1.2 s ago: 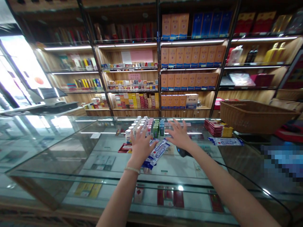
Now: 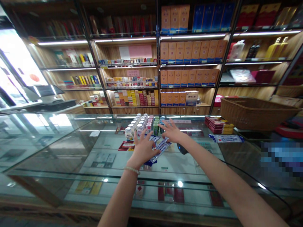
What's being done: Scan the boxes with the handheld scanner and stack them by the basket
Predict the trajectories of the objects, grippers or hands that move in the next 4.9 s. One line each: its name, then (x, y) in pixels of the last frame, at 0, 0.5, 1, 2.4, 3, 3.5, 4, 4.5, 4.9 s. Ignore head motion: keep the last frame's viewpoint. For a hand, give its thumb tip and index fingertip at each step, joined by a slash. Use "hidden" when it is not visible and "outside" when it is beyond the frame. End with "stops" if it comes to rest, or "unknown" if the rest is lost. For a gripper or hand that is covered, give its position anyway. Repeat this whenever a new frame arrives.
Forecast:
long blue and white packet: (160, 144) (161, 145) (164, 136) (182, 124) stops
left hand: (159, 151)/(154, 150) (158, 149)/(154, 150) (156, 141)/(155, 141) (175, 127)/(175, 120) (175, 126)/(173, 125) (175, 126)/(172, 127) (175, 126)/(173, 124) (177, 128)/(176, 121) (176, 127)/(175, 124)
right hand: (167, 140)/(164, 138) (168, 141)/(166, 138) (172, 135)/(172, 133) (191, 123)/(190, 125) (191, 124)/(190, 127) (189, 127)/(189, 121) (191, 124)/(190, 124) stops

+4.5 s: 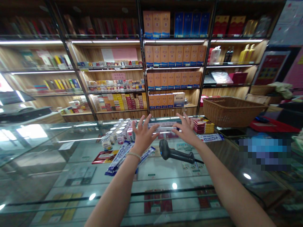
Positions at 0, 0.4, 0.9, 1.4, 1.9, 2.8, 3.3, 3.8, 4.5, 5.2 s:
black handheld barcode scanner: (174, 153) (174, 153) (174, 153) (174, 153) (174, 152) (177, 145) (176, 146) (177, 145) (172, 146) (170, 151)
left hand: (159, 133)/(158, 126) (158, 133)/(157, 129) (157, 133)/(156, 129) (154, 132)/(153, 128) (153, 133)/(152, 130) stops
right hand: (172, 129)/(172, 130) (171, 130)/(172, 130) (172, 131)/(171, 127) (171, 136)/(170, 121) (170, 161)/(172, 145) (178, 152)/(176, 145) (177, 155)/(177, 149) (177, 153)/(176, 143) (172, 151)/(174, 144) (170, 158)/(171, 150)

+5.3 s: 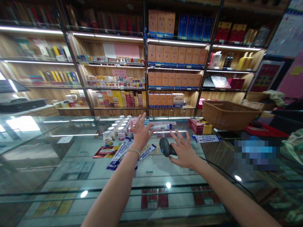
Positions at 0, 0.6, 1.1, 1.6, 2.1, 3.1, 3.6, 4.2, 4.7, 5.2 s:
long blue and white packet: (160, 127) (161, 128) (164, 128) (167, 128) (167, 129) (173, 124) (197, 123) (217, 127) (217, 132) (217, 133)
left hand: (154, 131)/(153, 127) (154, 131)/(153, 127) (157, 131)/(156, 128) (159, 130)/(158, 126) (159, 132)/(158, 128) (162, 129)/(161, 124) (182, 128)/(182, 123) (201, 132)/(200, 128) (203, 137)/(203, 135) (202, 138)/(203, 136)
right hand: (169, 158)/(171, 147) (168, 133)/(169, 121) (170, 131)/(170, 127) (171, 129)/(172, 127) (172, 129)/(172, 129) (176, 127)/(177, 123) (198, 125)/(199, 121) (215, 130)/(215, 126) (217, 136)/(217, 133) (218, 137)/(216, 134)

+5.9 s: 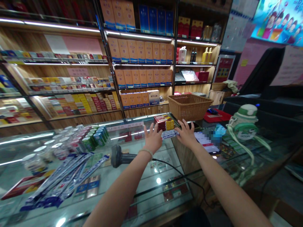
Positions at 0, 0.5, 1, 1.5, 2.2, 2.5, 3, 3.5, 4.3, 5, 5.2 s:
long blue and white packet: (169, 133) (168, 133) (168, 134) (167, 139) stops
left hand: (161, 139)/(162, 131) (163, 139)/(162, 131) (163, 140)/(161, 130) (155, 135)/(152, 123) (124, 137)/(122, 125) (106, 141)/(105, 130) (90, 148)/(88, 137) (76, 160)/(74, 148) (78, 190)/(74, 181) (79, 192)/(76, 191) (80, 190)/(77, 189)
right hand: (178, 135)/(175, 130) (176, 136)/(174, 129) (174, 137)/(172, 128) (168, 134)/(167, 122) (142, 135)/(141, 123) (131, 137)/(130, 125) (123, 141)/(123, 130) (106, 149)/(107, 137) (101, 171)/(97, 164) (105, 169)/(102, 167) (104, 168)/(102, 165)

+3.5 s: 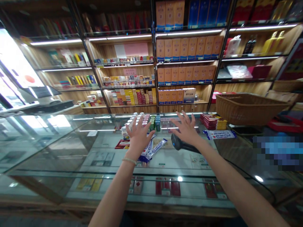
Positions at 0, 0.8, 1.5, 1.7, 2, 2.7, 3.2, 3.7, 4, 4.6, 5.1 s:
long blue and white packet: (156, 149) (156, 149) (158, 147) (158, 147) (159, 142) (170, 125) (176, 121) stops
left hand: (153, 131)/(150, 124) (154, 151)/(151, 146) (154, 153)/(152, 152) (154, 152)/(152, 151) (154, 148)/(152, 148) (162, 129)/(162, 126) (168, 124)/(169, 121) (170, 125)/(171, 119) (170, 125)/(170, 119) (168, 123)/(168, 124) (169, 125)/(168, 124)
right hand: (171, 129)/(170, 120) (164, 145)/(161, 139) (165, 144)/(163, 142) (165, 143)/(163, 141) (166, 138)/(164, 136) (178, 126)/(179, 126) (184, 121)/(185, 122) (185, 121)/(185, 123) (185, 121)/(185, 123) (185, 122)/(185, 124) (184, 125)/(184, 121)

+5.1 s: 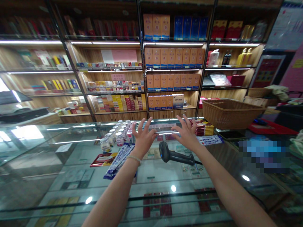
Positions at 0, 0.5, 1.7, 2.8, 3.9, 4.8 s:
black handheld barcode scanner: (174, 155) (174, 155) (174, 155) (175, 144) (174, 145) (171, 154)
left hand: (156, 134)/(155, 134) (158, 136)/(159, 127) (153, 134)/(154, 131) (151, 135)/(151, 131) stops
right hand: (173, 134)/(172, 130) (173, 132)/(174, 132) (170, 137)/(171, 121) (176, 152)/(174, 141) (175, 154)/(176, 143) (171, 161)/(172, 152)

